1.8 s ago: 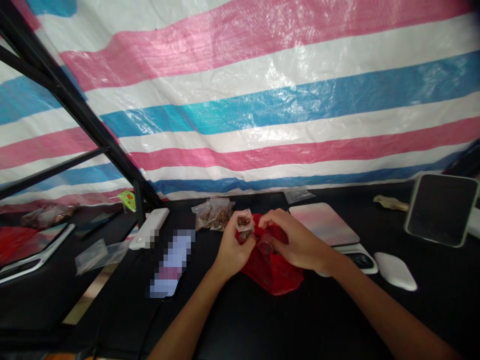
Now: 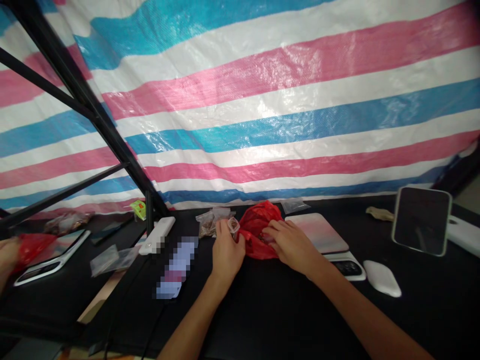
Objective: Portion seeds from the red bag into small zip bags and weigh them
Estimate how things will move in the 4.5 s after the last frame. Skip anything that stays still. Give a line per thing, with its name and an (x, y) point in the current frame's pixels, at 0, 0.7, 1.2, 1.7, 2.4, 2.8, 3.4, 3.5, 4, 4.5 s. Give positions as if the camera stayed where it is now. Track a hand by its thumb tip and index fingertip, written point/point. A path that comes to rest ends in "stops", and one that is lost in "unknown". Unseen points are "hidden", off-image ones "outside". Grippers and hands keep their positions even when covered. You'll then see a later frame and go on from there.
small clear zip bag of seeds: (233, 228) (232, 232) (227, 231) (231, 230) (233, 230) (239, 235) (245, 244) (244, 243) (250, 251) (244, 263)
small clear plastic scoop cup: (267, 236) (264, 239) (264, 239) (263, 241) (263, 231) (262, 224) (254, 235) (253, 235) (261, 246) (276, 246)
red plastic bag of seeds: (259, 230) (260, 229) (259, 232) (257, 237) (246, 225) stops
left hand: (240, 234)/(236, 228) (248, 239)/(237, 225) (243, 237)/(235, 229) (245, 242)/(242, 232) (243, 227)/(240, 225) (249, 234)/(246, 230) (259, 245)/(251, 233) (259, 245)/(251, 234) (260, 255)/(254, 240) (254, 259)/(247, 257)
right hand: (273, 240)/(263, 235) (269, 242)/(262, 237) (266, 245)/(264, 235) (264, 244)/(262, 234) (265, 235)/(264, 229) (263, 230)/(260, 218) (262, 239)/(248, 225) (262, 241)/(248, 227) (264, 255)/(259, 238) (276, 252)/(275, 237)

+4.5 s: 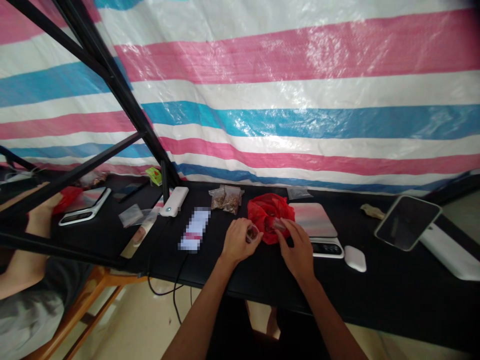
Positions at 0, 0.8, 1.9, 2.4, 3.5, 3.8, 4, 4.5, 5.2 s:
small clear zip bag of seeds: (251, 234) (247, 234) (240, 240) (255, 245) (250, 232) (243, 228) (245, 231) (236, 226) (233, 231)
small clear plastic scoop cup: (279, 226) (267, 229) (266, 234) (271, 236) (271, 227) (272, 227) (268, 227) (265, 228) (269, 232)
red plastic bag of seeds: (270, 217) (270, 217) (270, 217) (270, 217) (269, 227) (267, 225) (268, 225) (265, 225) (263, 226)
left hand: (260, 233)/(254, 230) (256, 233)/(249, 231) (252, 234)/(243, 233) (258, 242)/(257, 236) (261, 234)/(249, 230) (247, 232)/(246, 228) (252, 233)/(250, 230) (250, 226)/(241, 228) (247, 228)/(236, 229)
right hand: (278, 230)/(279, 219) (269, 237)/(267, 223) (270, 241)/(270, 230) (273, 244)/(273, 230) (276, 230)/(270, 222) (275, 230)/(270, 222) (272, 230)/(267, 221) (267, 232)/(265, 224) (272, 236)/(268, 226)

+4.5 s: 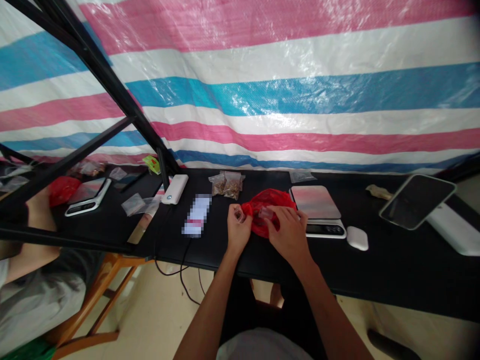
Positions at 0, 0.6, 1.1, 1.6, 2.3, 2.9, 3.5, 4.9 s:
small clear zip bag of seeds: (239, 213) (235, 217) (242, 216) (249, 222) (259, 231) (258, 240) (249, 226) (251, 232)
small clear plastic scoop cup: (267, 214) (271, 217) (266, 215) (266, 214) (263, 229) (273, 209) (266, 212) hidden
right hand: (270, 218)/(268, 210) (275, 221)/(270, 211) (271, 219)/(265, 210) (273, 219)/(269, 210) (272, 233)/(256, 223) (282, 211)/(270, 203) (272, 214)/(264, 206) (267, 220)/(262, 206)

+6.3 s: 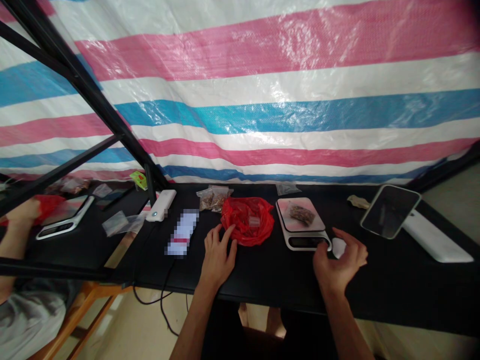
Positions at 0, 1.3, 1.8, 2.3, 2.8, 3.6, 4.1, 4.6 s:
small clear zip bag of seeds: (301, 214) (297, 210) (268, 212) (262, 214) (298, 208) (301, 214) stops
left hand: (233, 241)/(233, 224) (233, 245)/(236, 235) (233, 244)/(237, 235) (234, 244)/(237, 235) (233, 244)/(236, 234) (232, 245)/(237, 240) (281, 212)/(281, 209) (284, 211)/(281, 211)
right hand: (325, 242)/(333, 232) (293, 212)/(295, 199) (267, 214)/(259, 203) (260, 217)/(253, 208) (297, 213)/(292, 200) (348, 252)/(358, 240) (349, 256)/(355, 245) (350, 256)/(355, 245)

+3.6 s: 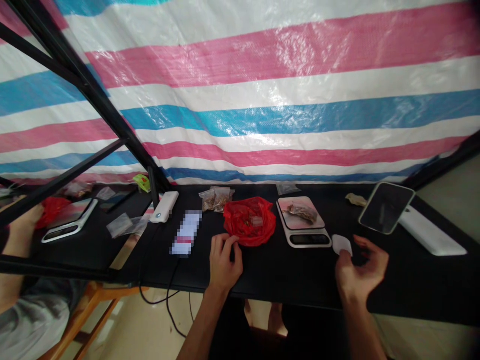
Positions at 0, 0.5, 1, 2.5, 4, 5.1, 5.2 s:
small clear zip bag of seeds: (301, 212) (301, 212) (301, 212) (258, 220) (304, 214) stops
left hand: (236, 244)/(241, 239) (282, 211)/(282, 209) (285, 211)/(282, 210) (229, 236)/(231, 229) (229, 236)/(233, 232) stops
right hand: (348, 249)/(357, 236) (349, 252)/(355, 241) (350, 252)/(354, 241) (260, 225)/(251, 212) (332, 214)/(324, 200) (309, 220)/(300, 203) (308, 219)/(300, 202)

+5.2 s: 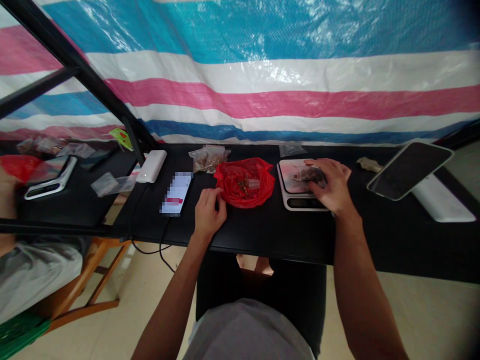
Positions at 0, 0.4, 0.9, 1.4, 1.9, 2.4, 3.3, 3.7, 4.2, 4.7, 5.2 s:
small clear zip bag of seeds: (310, 175) (312, 176) (309, 176) (307, 177) (304, 173) (306, 173) (240, 173) (219, 175) (224, 176) (225, 178) (237, 183)
small clear plastic scoop cup: (253, 184) (253, 184) (253, 184) (253, 184) (253, 184) (253, 184) (250, 175) (249, 173) (242, 175) (243, 169) (235, 168)
left hand: (220, 198)/(225, 195) (220, 198)/(225, 195) (227, 205)/(233, 199) (235, 199)/(241, 186) (254, 194)/(262, 188) (248, 190)/(255, 188) (237, 179)/(234, 167) (220, 172)/(219, 172) (237, 177)/(225, 171) (232, 176)/(228, 172) (242, 184)/(241, 173)
right hand: (310, 184)/(305, 165) (311, 182)/(306, 164) (305, 180)/(302, 164) (300, 177)/(301, 165) (303, 180)/(300, 163) (304, 175)/(302, 162) (240, 181)/(238, 174) (254, 183)/(249, 176) (249, 186)/(240, 176) (249, 180)/(243, 168) (250, 181)/(236, 174)

